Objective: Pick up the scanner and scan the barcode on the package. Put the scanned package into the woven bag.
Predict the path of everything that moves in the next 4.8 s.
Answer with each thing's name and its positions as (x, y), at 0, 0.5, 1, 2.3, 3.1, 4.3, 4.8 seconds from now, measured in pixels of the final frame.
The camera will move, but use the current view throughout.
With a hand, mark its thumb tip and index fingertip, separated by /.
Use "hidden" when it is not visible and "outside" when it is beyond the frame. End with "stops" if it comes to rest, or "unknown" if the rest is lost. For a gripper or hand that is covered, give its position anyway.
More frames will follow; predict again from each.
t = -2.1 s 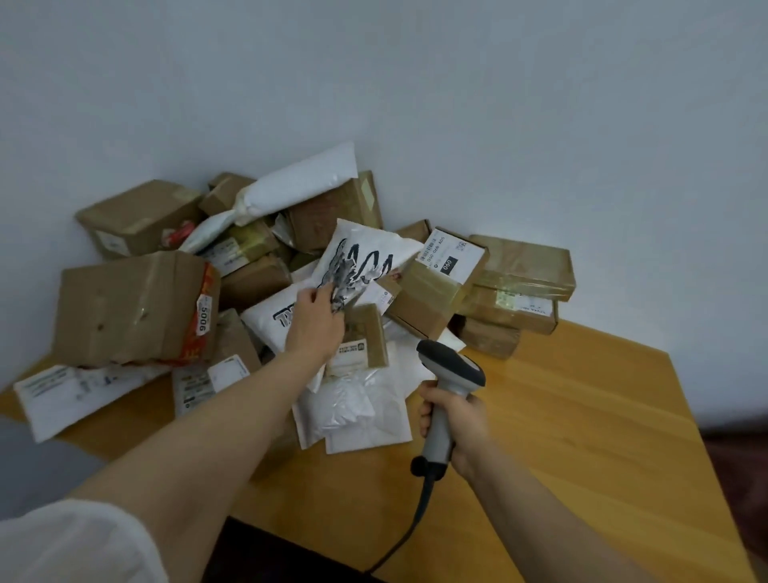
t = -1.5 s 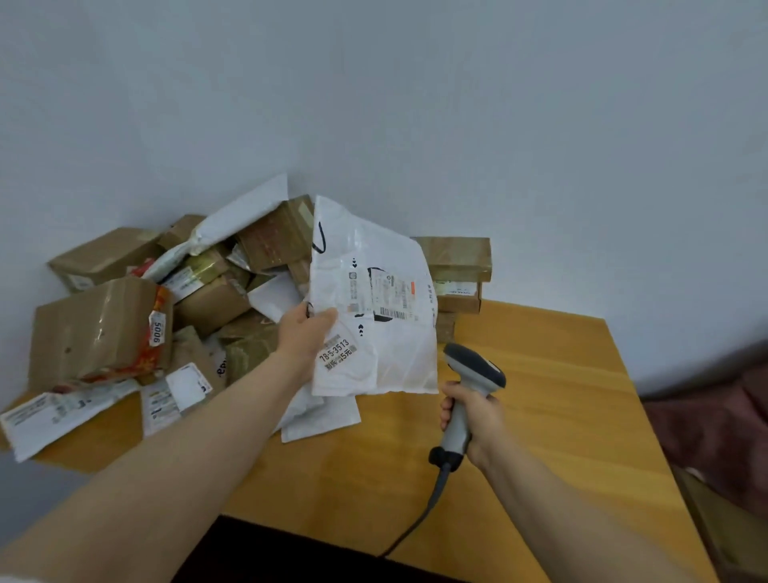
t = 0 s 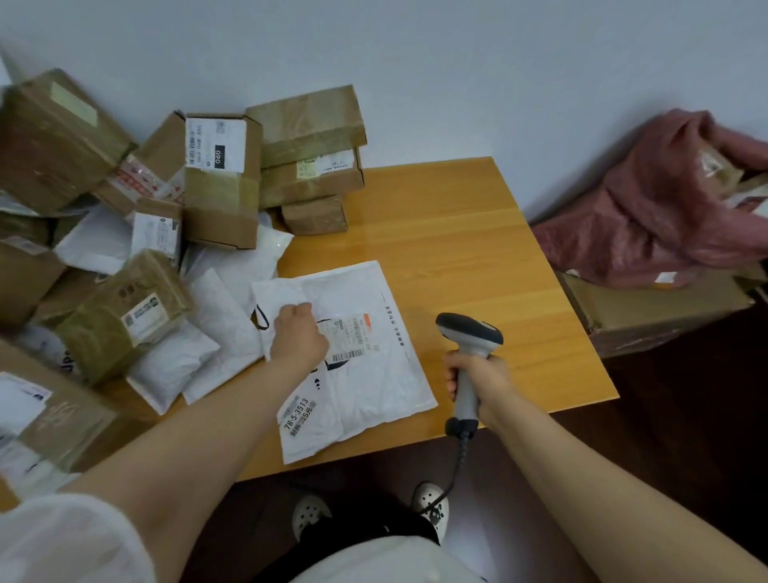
gray barcode scanner: (469, 355) (418, 350) (432, 348) (469, 326) (601, 294) outside outside
white printed poly mailer: (346, 358) (351, 337) (373, 310) (392, 308) (536, 281) outside outside
left hand: (315, 333)/(304, 306) (315, 349)/(310, 353) (340, 332)/(339, 333) (343, 288)/(332, 281) (433, 251)/(436, 242) outside outside
right hand: (443, 364)/(448, 368) (393, 370)/(396, 367) (411, 373)/(416, 369) (445, 354)/(462, 355) (562, 305)/(571, 307) outside outside

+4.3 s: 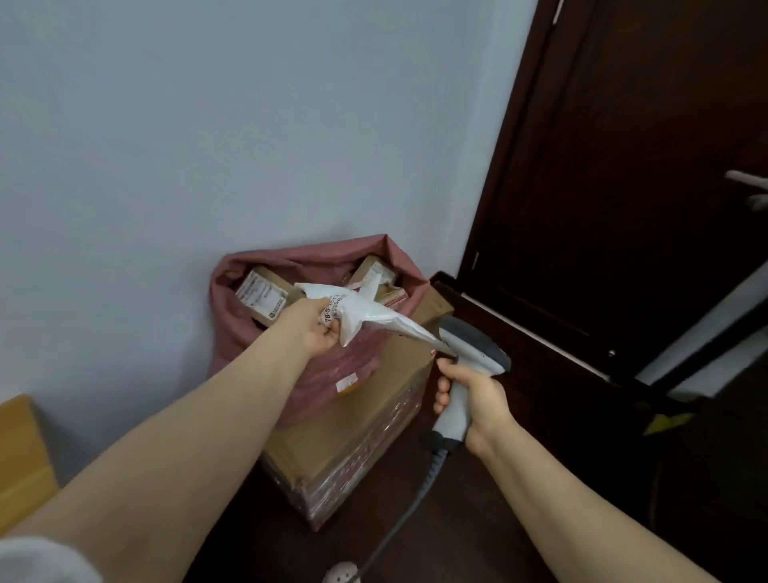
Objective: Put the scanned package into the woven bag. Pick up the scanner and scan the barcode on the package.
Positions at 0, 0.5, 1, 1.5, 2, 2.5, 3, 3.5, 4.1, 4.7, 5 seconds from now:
gray barcode scanner: (468, 367) (448, 287) (428, 290) (292, 411) outside hidden hidden hidden hidden hidden hidden
white printed poly mailer: (364, 313) (373, 271) (364, 298) (372, 304) stops
left hand: (331, 304)/(336, 303) (334, 273)/(340, 269) (342, 279)/(335, 281) (184, 436)/(156, 432) unknown
right hand: (434, 369)/(438, 372) (422, 293)/(423, 292) (406, 298)/(406, 295) (260, 441)/(266, 442) outside unknown

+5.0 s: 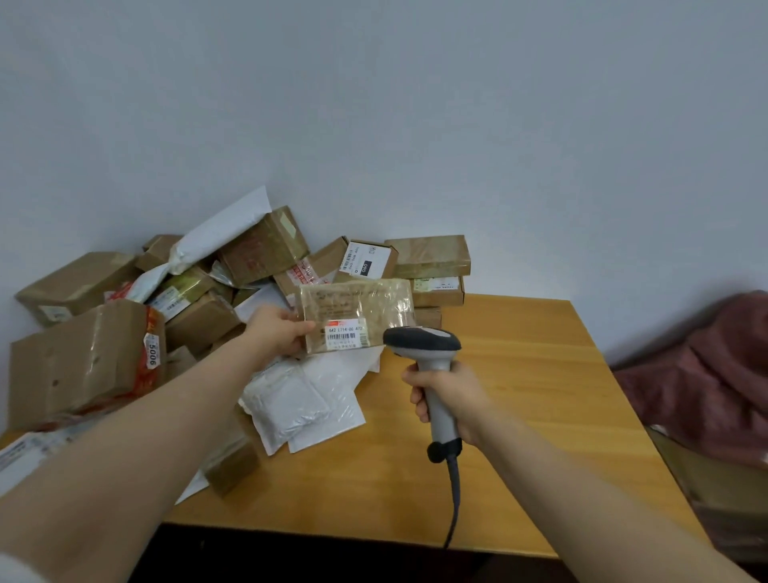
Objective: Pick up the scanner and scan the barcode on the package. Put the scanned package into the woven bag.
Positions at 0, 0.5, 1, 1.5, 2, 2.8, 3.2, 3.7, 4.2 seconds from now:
gray barcode scanner: (430, 364) (432, 363) (438, 368) (599, 422) outside outside outside outside outside
flat tape-wrapped cardboard box: (356, 315) (371, 313) (378, 315) (481, 344) outside outside outside outside outside
left hand: (313, 329)/(308, 329) (326, 321)/(322, 326) (336, 321)/(329, 319) (448, 353)/(430, 350) outside outside outside outside (741, 433)/(714, 400)
right hand: (402, 379)/(410, 382) (401, 379)/(415, 386) (406, 382)/(418, 391) (559, 418)/(564, 426) outside outside outside outside outside

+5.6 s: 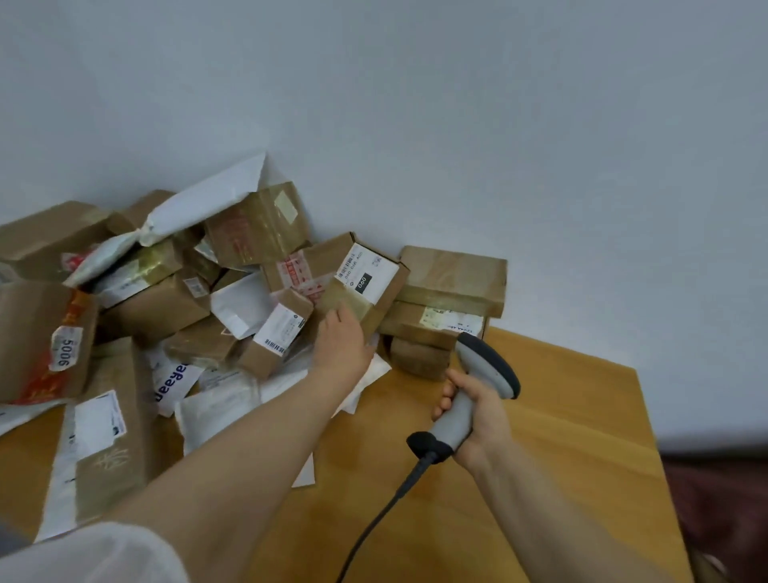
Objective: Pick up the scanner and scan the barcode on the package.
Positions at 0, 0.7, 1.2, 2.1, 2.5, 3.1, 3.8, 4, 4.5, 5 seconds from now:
gray barcode scanner: (478, 383) (459, 409) outside outside outside (487, 571) (484, 562) (505, 576) outside outside
cardboard box with 060 label: (359, 291) (354, 268) (386, 562) (367, 547) (365, 462) (363, 436) (364, 436) (380, 443) outside outside
left hand: (377, 337)/(341, 302) (359, 323)/(345, 273) (350, 556)/(399, 505) (342, 569)/(376, 454) (334, 474)/(376, 386) (338, 434)/(379, 366) (338, 435)/(382, 369) (352, 455)/(394, 377) outside/(672, 575) outside
right hand: (440, 374)/(443, 378) (423, 399)/(426, 404) (493, 579)/outside outside outside (440, 572)/outside (437, 563)/outside (456, 566)/(462, 582) outside outside

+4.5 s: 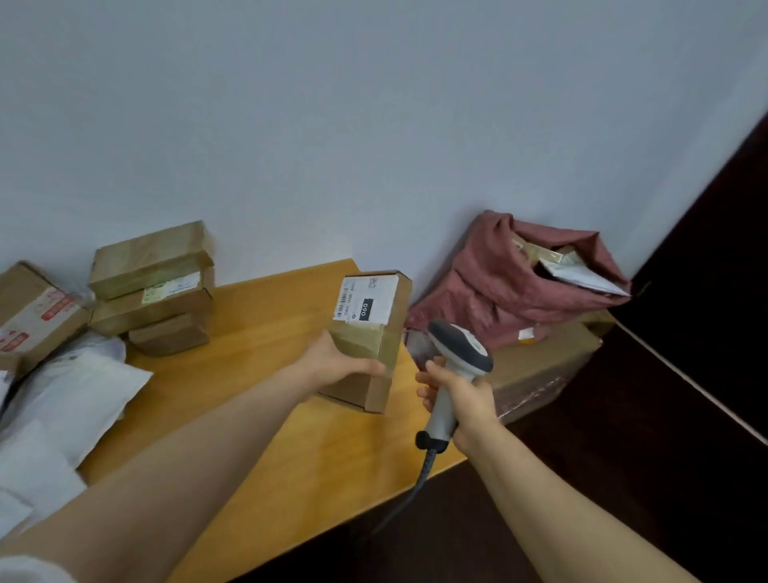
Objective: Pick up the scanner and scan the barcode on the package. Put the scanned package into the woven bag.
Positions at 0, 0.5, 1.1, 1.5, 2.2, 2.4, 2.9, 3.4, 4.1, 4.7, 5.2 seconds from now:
gray barcode scanner: (455, 370) (664, 345) (674, 276) (645, 256) (611, 275) (556, 302) (385, 354) (230, 369) (137, 356) (155, 369) (240, 416)
cardboard box with 060 label: (366, 339) (607, 314) (603, 239) (564, 224) (566, 232) (566, 232) hidden hidden hidden hidden hidden
small cardboard box with blue-white label: outside outside outside outside outside outside outside outside outside (81, 386) (170, 445)
left hand: (394, 368)/(351, 340) (597, 327)/(584, 320) (591, 234)/(583, 235) (554, 214)/(545, 219) (543, 256)/(523, 256) (496, 295)/(468, 293) (304, 414)/(251, 409) (101, 486)/(37, 481) (16, 423)/outside (43, 422)/(22, 372) (142, 500)/(121, 414)
right hand: (424, 370)/(429, 372) (628, 340)/(644, 338) (653, 270)/(652, 276) (627, 251)/(625, 258) (593, 278)/(590, 279) (546, 321)/(538, 312) (366, 384)/(362, 376) (197, 402)/(198, 395) (105, 383)/(108, 376) (125, 390)/(131, 384) (211, 433)/(218, 427)

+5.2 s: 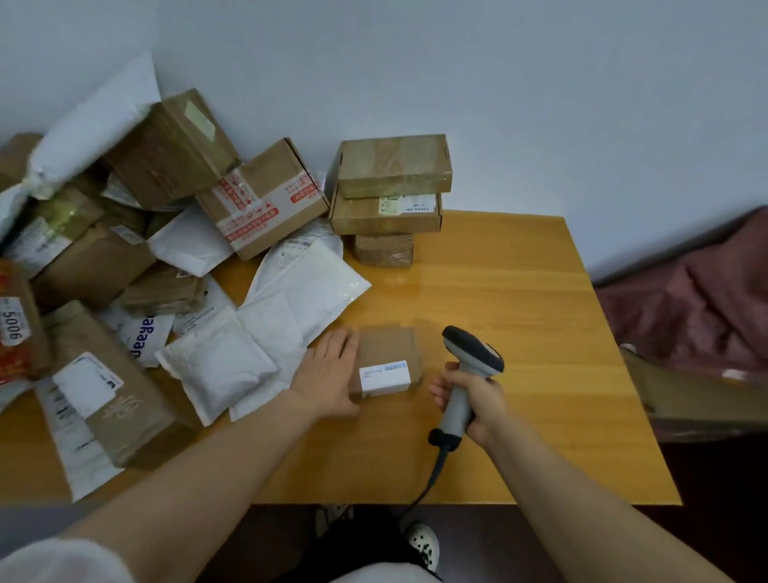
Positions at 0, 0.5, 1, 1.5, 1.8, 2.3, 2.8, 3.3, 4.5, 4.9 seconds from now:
gray barcode scanner: (468, 371) (481, 375) (469, 370) (485, 370) (496, 382) (511, 385) (484, 360) (481, 342) outside outside
small cardboard box with blue-white label: (378, 361) (377, 344) (384, 336) (388, 366) (388, 377) (413, 356) (406, 301) (398, 264) outside outside
left hand: (363, 406)/(356, 322) (372, 351)/(363, 346) (398, 383)/(345, 322) (372, 378)/(353, 352) (356, 399)/(429, 329) (391, 390)/(388, 299) (384, 332)/(385, 259) (384, 286)/(380, 216) outside outside
right hand: (438, 376)/(442, 372) (450, 378)/(454, 374) (438, 375)/(442, 370) (455, 376)/(458, 371) (465, 387)/(469, 382) (480, 386)/(483, 383) (456, 362)/(455, 367) (450, 359)/(463, 364) outside outside

